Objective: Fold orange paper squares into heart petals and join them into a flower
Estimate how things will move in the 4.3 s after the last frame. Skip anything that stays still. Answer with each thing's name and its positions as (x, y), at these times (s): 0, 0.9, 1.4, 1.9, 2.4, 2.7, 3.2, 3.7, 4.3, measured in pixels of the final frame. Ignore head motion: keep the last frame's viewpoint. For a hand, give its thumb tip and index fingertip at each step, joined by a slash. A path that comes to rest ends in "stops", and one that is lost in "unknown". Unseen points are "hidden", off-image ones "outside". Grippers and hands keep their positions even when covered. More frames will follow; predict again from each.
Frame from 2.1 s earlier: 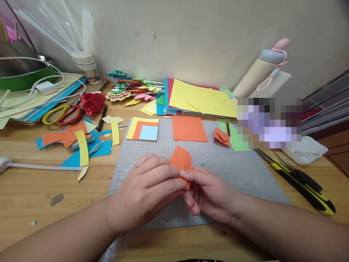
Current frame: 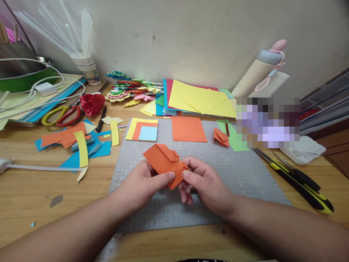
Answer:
folded orange paper petal: (166, 164) (179, 186) (181, 192) (181, 193) (179, 191) (181, 183) (180, 190) (177, 200) (179, 203)
left hand: (179, 175)/(183, 178) (170, 176)/(171, 181) (168, 179)/(167, 186) unknown
right hand: (182, 170)/(182, 177) (180, 177)/(188, 186) (180, 187)/(188, 196) (182, 182)/(192, 190) (179, 182)/(185, 189) (181, 175)/(189, 184) (181, 175)/(188, 188) (178, 185)/(187, 196) (181, 188)/(190, 202)

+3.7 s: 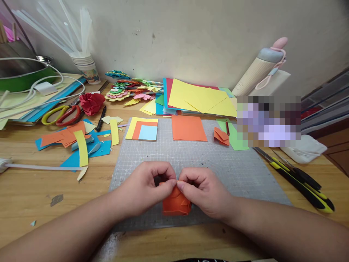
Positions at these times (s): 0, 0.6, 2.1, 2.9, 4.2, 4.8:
folded orange paper petal: (177, 199) (179, 202) (173, 176) (171, 176) (172, 189) (170, 180)
left hand: (176, 184)/(173, 189) (166, 189)/(163, 193) (177, 166)/(169, 172) (178, 173)/(172, 181) (180, 180)/(169, 185) (176, 167)/(165, 176)
right hand: (178, 184)/(187, 195) (181, 187)/(190, 201) (178, 170)/(172, 184) (174, 176)/(171, 186) (181, 174)/(188, 195) (174, 179)/(180, 191)

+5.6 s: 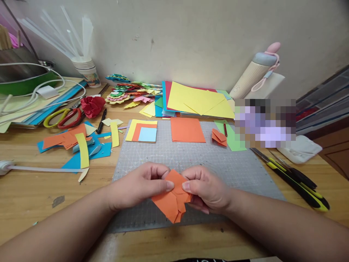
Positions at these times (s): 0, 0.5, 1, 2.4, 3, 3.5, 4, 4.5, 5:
folded orange paper petal: (172, 196) (174, 168) (213, 124) stops
orange paper square: (187, 130) (187, 130) (187, 130) (174, 170) (169, 148) (172, 172) (174, 181) stops
left hand: (178, 185)/(171, 193) (170, 161)/(163, 171) (169, 162)/(168, 167) (161, 151)/(161, 141) (158, 154)/(155, 141) (173, 190)/(174, 193) (177, 207)/(180, 195) (174, 206)/(179, 191) (163, 200)/(167, 195)
right hand: (180, 186)/(191, 196) (184, 154)/(190, 167) (223, 117)/(227, 121) (184, 191)/(163, 180) (186, 171)/(174, 165) (192, 186)/(190, 192) (183, 174)/(184, 176) (184, 184)/(175, 179) (184, 188)/(179, 178)

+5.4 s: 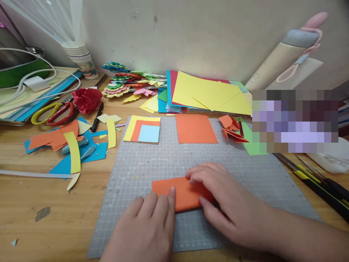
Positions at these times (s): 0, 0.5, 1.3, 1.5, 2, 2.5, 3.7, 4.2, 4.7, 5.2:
left hand: (160, 215)/(174, 199) (161, 216)/(174, 199) (158, 216)/(170, 200) (158, 215)/(172, 197) (160, 214)/(174, 194) (158, 215)/(173, 193) (158, 216)/(175, 196) (158, 215)/(174, 193) (162, 216)/(175, 197) (164, 221)/(174, 194)
right hand: (206, 198)/(190, 187) (203, 194)/(188, 187) (202, 193)/(187, 188) (203, 194)/(188, 190) (203, 192)/(188, 189) (203, 193)/(190, 191) (202, 189)/(191, 186) (203, 188)/(191, 187) (201, 190)/(191, 188) (186, 227)/(182, 221)

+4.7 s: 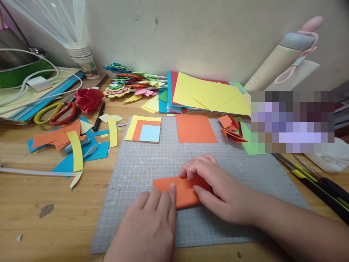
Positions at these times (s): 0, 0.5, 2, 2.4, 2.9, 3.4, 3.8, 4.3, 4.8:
orange paper square: (181, 193) (181, 190) (182, 194) (178, 196) (184, 210) (187, 204) (188, 198) (184, 220) (192, 205)
left hand: (163, 213)/(175, 195) (164, 218)/(174, 193) (159, 189)/(166, 203) (166, 187)/(169, 194) (181, 205)/(173, 217) (187, 221)/(187, 235) (175, 196)/(180, 211) (175, 195)/(175, 208) (160, 199)/(159, 210)
right hand: (201, 188)/(191, 185) (186, 224)/(182, 218) (159, 245)/(162, 235) (190, 209)/(185, 195) (202, 210)/(193, 212) (204, 219)/(200, 236) (228, 176)/(227, 185) (193, 195)/(200, 205) (204, 176)/(205, 188)

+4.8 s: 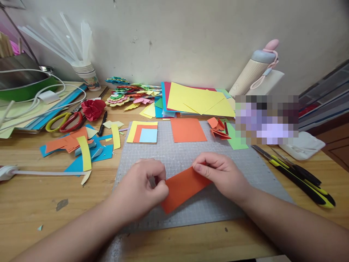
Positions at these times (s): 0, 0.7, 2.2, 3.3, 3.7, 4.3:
orange paper square: (184, 187) (187, 167) (185, 180) (180, 185) (181, 184) (179, 182)
left hand: (159, 185)/(158, 192) (177, 186)/(176, 158) (172, 180)/(167, 190) (177, 185)/(176, 190) (177, 184)/(175, 188) (170, 198)/(173, 197)
right hand: (193, 165)/(195, 175) (204, 149)/(189, 150) (189, 166)/(182, 158) (190, 195)/(191, 185) (196, 196)/(183, 189) (196, 191)/(180, 182)

